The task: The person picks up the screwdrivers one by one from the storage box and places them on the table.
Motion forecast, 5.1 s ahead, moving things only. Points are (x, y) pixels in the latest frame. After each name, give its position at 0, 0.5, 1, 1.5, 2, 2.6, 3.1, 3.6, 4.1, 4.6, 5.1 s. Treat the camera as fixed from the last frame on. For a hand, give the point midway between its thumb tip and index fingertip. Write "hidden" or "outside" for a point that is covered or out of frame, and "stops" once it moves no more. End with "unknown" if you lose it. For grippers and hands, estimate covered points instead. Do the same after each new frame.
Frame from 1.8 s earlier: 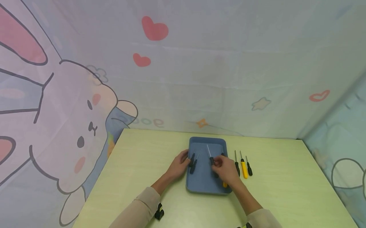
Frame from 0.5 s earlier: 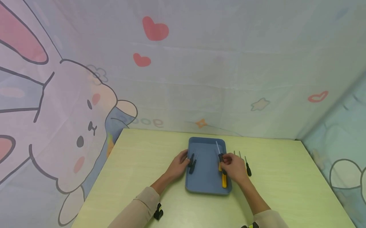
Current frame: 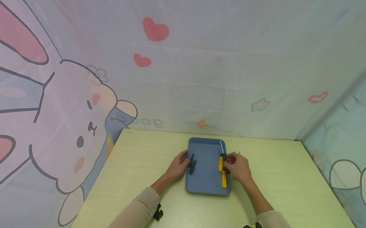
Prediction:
large black screwdriver: (225, 156) (230, 156) (233, 156) (237, 155) (242, 154) (246, 154) (249, 156) (252, 157) (253, 160) (252, 162) (251, 163)
right hand: (222, 157) (227, 156) (230, 156) (234, 155) (239, 154) (242, 154) (245, 155) (248, 157) (249, 160) stops

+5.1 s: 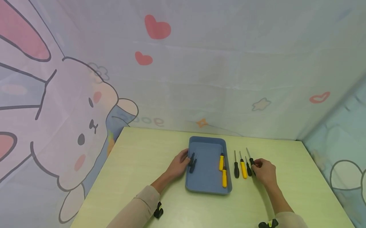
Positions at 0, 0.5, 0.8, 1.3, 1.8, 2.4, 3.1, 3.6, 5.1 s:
right hand: (248, 161) (248, 162) (249, 162) (249, 161) (246, 156) (238, 152) (230, 153) (225, 153) (224, 156)

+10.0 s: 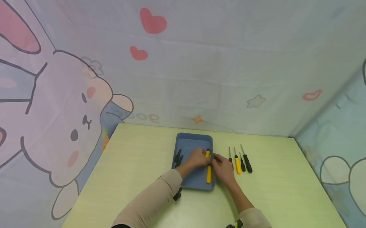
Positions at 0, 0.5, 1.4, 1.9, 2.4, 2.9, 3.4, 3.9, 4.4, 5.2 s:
yellow-handled screwdriver: (207, 156) (204, 154) (192, 150) (179, 146) (172, 146) (168, 151) (165, 155) (166, 156) stops
left hand: (205, 154) (201, 151) (190, 146) (178, 143) (171, 143) (166, 148) (164, 152) (164, 152) (164, 153) (167, 144)

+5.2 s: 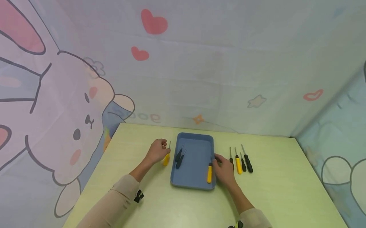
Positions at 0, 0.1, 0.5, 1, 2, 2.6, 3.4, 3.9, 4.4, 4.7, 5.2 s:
left hand: (168, 144) (169, 142) (175, 141) (183, 143) (195, 155) (203, 160) (207, 168) (207, 171) (208, 168) (207, 167) (206, 165)

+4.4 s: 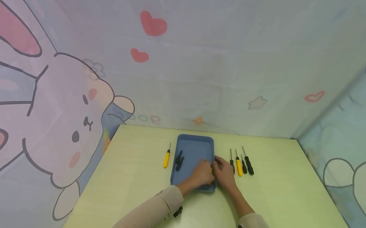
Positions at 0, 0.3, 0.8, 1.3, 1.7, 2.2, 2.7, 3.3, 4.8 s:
yellow-handled screwdriver: (212, 172) (210, 172) (208, 170) (204, 165) (199, 164) (192, 161) (186, 157) (180, 152) (164, 151)
left hand: (208, 170) (207, 168) (206, 167) (203, 161) (198, 159) (191, 155) (186, 151) (180, 147) (164, 147)

